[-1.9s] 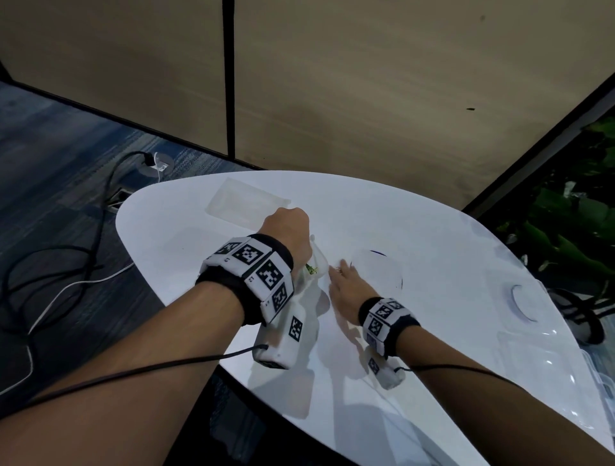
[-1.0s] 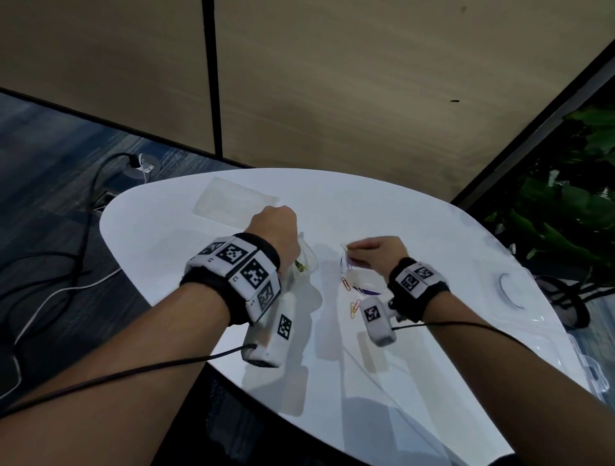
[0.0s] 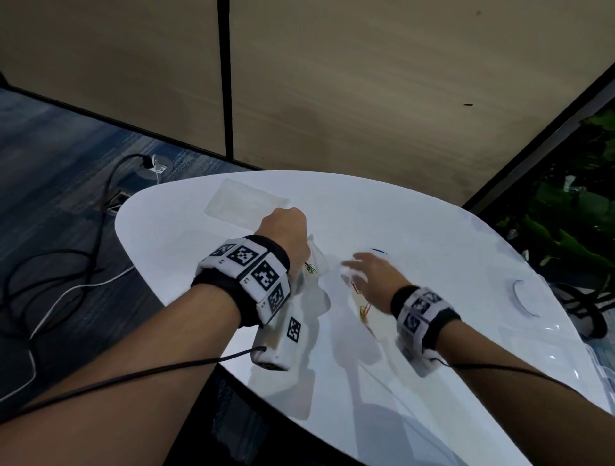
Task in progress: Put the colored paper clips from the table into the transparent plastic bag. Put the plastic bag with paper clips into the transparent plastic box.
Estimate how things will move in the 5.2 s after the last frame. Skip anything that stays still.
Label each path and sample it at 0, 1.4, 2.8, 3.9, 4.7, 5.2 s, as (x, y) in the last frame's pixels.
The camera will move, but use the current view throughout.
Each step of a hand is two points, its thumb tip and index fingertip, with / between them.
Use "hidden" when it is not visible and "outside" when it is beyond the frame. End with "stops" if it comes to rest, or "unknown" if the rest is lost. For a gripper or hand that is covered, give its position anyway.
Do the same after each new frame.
clear plastic bag of colored paper clips: (312, 265) (317, 269) (337, 295) (340, 314) (342, 308) (376, 297)
loose colored paper clips: (363, 308) (365, 311) (362, 328) hidden hidden hidden
left hand: (296, 245)/(300, 243) (303, 246)/(305, 238) (322, 260)/(334, 262) (362, 272)/(357, 273) (349, 264)/(338, 264) (290, 231)/(292, 224)
right hand: (357, 272)/(345, 263) (365, 316)/(361, 309) (368, 331)/(364, 325) (350, 282)/(345, 289) (374, 282)/(375, 288) (477, 290)/(472, 284)

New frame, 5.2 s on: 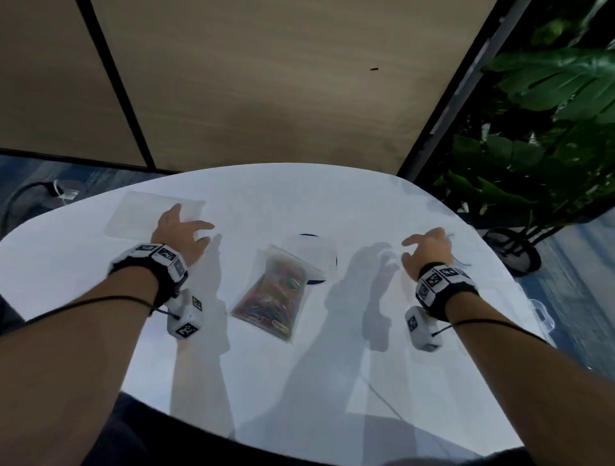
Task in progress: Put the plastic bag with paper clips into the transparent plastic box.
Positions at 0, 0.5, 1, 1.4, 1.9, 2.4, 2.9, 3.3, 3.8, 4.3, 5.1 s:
flat empty translucent bag: (151, 215) (195, 233) (369, 213) (402, 279) (415, 326) (400, 318) (390, 317) hidden hidden hidden hidden
transparent plastic box: (502, 303) (500, 299) (441, 314) (394, 331) (378, 320) stops
clear box lid with curved handle: (455, 247) (455, 247) (455, 247) (455, 247) (455, 247) (443, 250) (455, 234) (427, 289) (399, 315) (393, 314) (383, 309)
left hand: (205, 236)/(209, 227) (183, 243)/(194, 238) (336, 222)/(360, 214) (366, 272)/(389, 268) (392, 316)/(411, 311) (374, 313)/(400, 301) (352, 242)/(353, 232) (358, 274)/(356, 291) (373, 337)/(348, 307) (369, 329)/(344, 292) (348, 318)/(342, 321)
right hand: (406, 255)/(402, 250) (436, 282)/(429, 277) (432, 317)/(435, 321) (415, 319)/(405, 321) (452, 269)/(480, 266) (446, 276)/(473, 264) (478, 233)/(478, 226) (450, 287)/(454, 268) (421, 313)/(425, 270) (415, 293)/(428, 285) (417, 315)/(425, 312)

